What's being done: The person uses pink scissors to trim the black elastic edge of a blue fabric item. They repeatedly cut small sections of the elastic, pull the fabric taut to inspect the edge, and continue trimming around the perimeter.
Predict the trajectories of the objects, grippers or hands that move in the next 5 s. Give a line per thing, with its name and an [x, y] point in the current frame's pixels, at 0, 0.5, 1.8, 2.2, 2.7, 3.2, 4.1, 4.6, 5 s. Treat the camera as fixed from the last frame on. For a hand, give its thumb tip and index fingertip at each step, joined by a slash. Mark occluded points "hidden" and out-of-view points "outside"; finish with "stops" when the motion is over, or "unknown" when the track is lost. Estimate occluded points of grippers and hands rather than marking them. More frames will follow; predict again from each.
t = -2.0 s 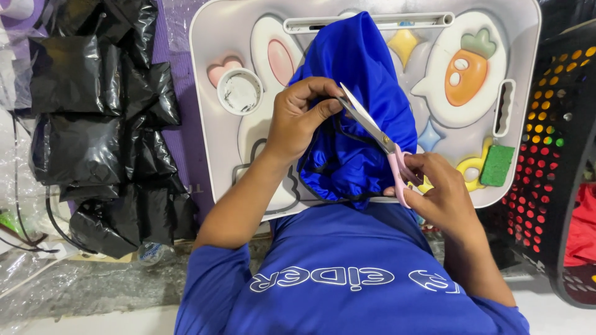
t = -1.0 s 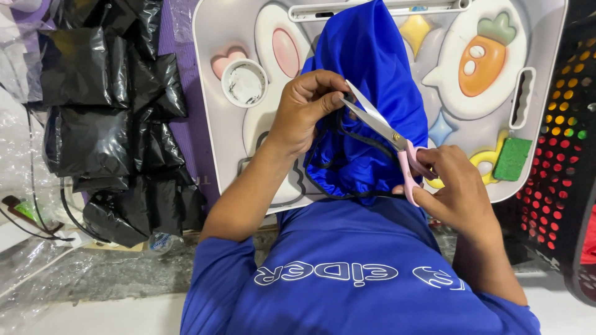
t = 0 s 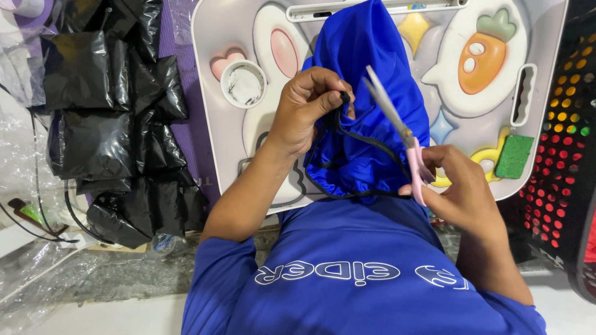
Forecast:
pink-handled scissors: [407, 136] [393, 142] [404, 137] [390, 141] [462, 105] [466, 108] [480, 106] [396, 134] [387, 136]
left hand: [342, 98]/[339, 89] [344, 98]/[341, 89] [343, 96]/[342, 89] [345, 96]/[342, 89] [344, 95]/[344, 75] [334, 95]/[352, 80] [351, 104]/[332, 83] [338, 87]/[337, 76] [342, 87]/[342, 80]
right hand: [401, 191]/[419, 162] [394, 191]/[411, 161] [399, 192]/[417, 161] [394, 192]/[407, 160] [456, 161]/[470, 141] [469, 155]/[476, 139] [460, 155]/[479, 138] [388, 187]/[412, 159] [384, 183]/[400, 153]

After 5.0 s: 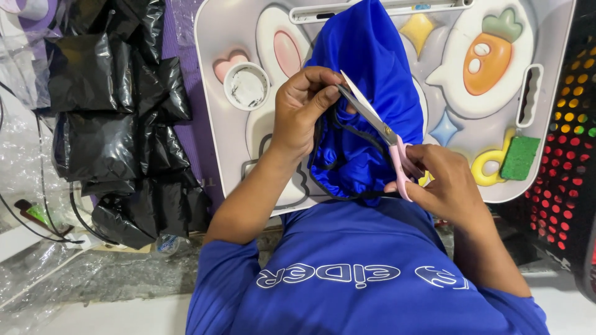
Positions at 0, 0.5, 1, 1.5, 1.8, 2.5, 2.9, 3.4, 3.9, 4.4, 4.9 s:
pink-handled scissors: [390, 136] [391, 137] [399, 134] [388, 136] [383, 136] [386, 134] [385, 133] [389, 134] [486, 97] [476, 105] [482, 102]
left hand: [343, 88]/[343, 81] [344, 89]/[341, 87] [336, 91]/[335, 86] [337, 90]/[337, 85] [335, 85]/[335, 84] [335, 83]/[336, 81] [337, 87]/[336, 84] [336, 85]/[337, 84] [338, 93]/[344, 69] [341, 101]/[343, 93] [348, 97]/[349, 88]
right hand: [388, 183]/[403, 153] [394, 183]/[404, 153] [394, 187]/[412, 160] [387, 187]/[406, 160] [384, 183]/[398, 157] [381, 183]/[401, 153] [386, 179]/[398, 152] [387, 180]/[404, 155] [471, 144]/[493, 135] [479, 146]/[489, 137] [475, 125]/[495, 121]

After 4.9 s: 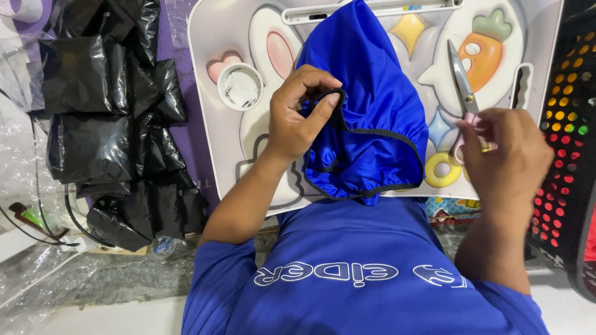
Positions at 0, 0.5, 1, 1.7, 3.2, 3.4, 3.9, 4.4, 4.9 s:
left hand: [337, 98]/[338, 89] [347, 99]/[345, 91] [347, 104]/[345, 98] [345, 100]/[340, 94] [350, 108]/[357, 100] [343, 114]/[353, 101] [350, 113]/[350, 103] [348, 104]/[345, 104] [349, 102]/[347, 104]
right hand: [464, 123]/[483, 118] [350, 98]/[348, 93] [358, 98]/[359, 103] [383, 83]/[381, 91] [375, 106]/[368, 98] [374, 89]/[363, 87] [369, 83]/[369, 100] [371, 93]/[365, 90] [371, 88]/[368, 93]

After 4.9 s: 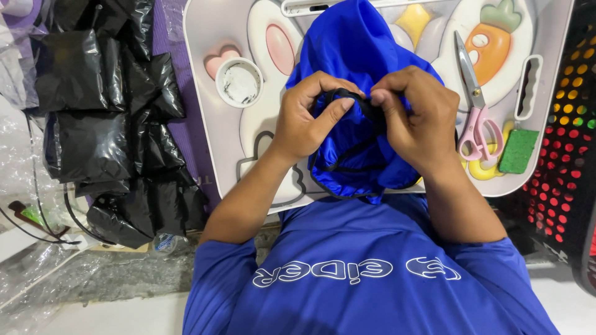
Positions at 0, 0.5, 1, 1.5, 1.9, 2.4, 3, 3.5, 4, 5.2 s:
pink-handled scissors: [477, 96] [477, 96] [476, 99] [512, 145] [414, 162] [396, 149] [392, 145] [413, 143] [397, 145] [414, 144]
left hand: [353, 99]/[350, 101] [347, 101]/[344, 101] [342, 99]/[340, 99] [342, 100]/[341, 98] [339, 101]/[339, 99] [346, 104]/[350, 101] [348, 106]/[352, 100] [348, 106]/[350, 103] [354, 114]/[356, 107] [344, 115]/[346, 107]
right hand: [375, 85]/[372, 90] [434, 75]/[433, 71] [472, 150]/[491, 137] [469, 195]/[476, 172] [405, 221]/[422, 186] [392, 201]/[408, 168] [391, 192]/[405, 164] [397, 200]/[420, 165] [389, 196]/[413, 164] [401, 198]/[419, 165]

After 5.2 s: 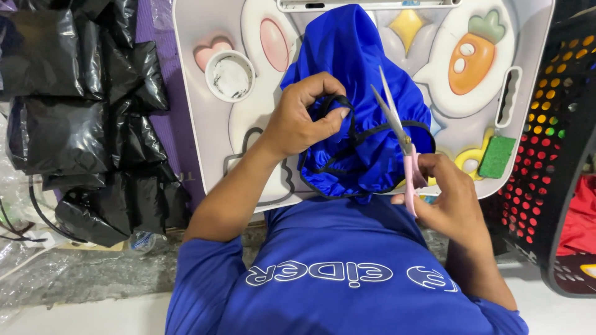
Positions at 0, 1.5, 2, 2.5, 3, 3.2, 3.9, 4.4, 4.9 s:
pink-handled scissors: [405, 144] [393, 142] [394, 139] [395, 139] [393, 142] [394, 140] [425, 131] [421, 136] [399, 147]
left hand: [342, 113]/[344, 105] [343, 99]/[346, 88] [344, 104]/[349, 93] [344, 104]/[349, 94] [346, 105]/[351, 96] [345, 104]/[350, 95] [343, 111]/[348, 102] [344, 111]/[346, 101] [343, 113]/[344, 100]
right hand: [390, 197]/[409, 166] [388, 180]/[408, 158] [397, 173]/[409, 156] [402, 175]/[413, 158] [398, 175]/[406, 159] [398, 174]/[408, 159] [407, 178]/[433, 152] [417, 183]/[433, 154] [402, 180]/[419, 165]

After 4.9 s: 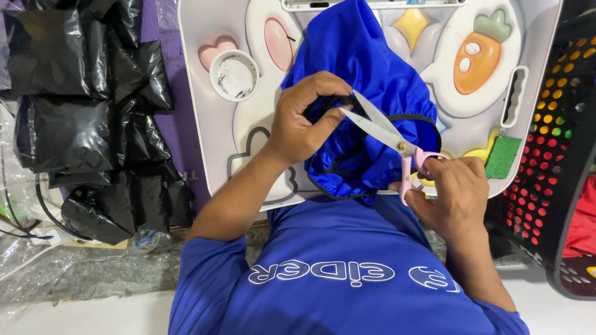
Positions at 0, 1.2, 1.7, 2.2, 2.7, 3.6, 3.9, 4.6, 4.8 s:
pink-handled scissors: [402, 146] [402, 143] [400, 145] [397, 143] [396, 141] [484, 103] [483, 104] [477, 110] [479, 109]
left hand: [347, 111]/[348, 98] [354, 109]/[351, 102] [353, 108]/[352, 103] [354, 111]/[355, 105] [355, 113]/[354, 104] [352, 109]/[350, 100] [348, 108]/[352, 93] [339, 97]/[349, 75] [344, 102]/[345, 77]
right hand: [405, 180]/[423, 164] [413, 170]/[420, 164] [405, 179]/[417, 163] [393, 179]/[413, 159] [401, 176]/[413, 162] [460, 149]/[484, 142] [471, 148]/[489, 137] [462, 163]/[484, 149] [479, 141]/[498, 134]

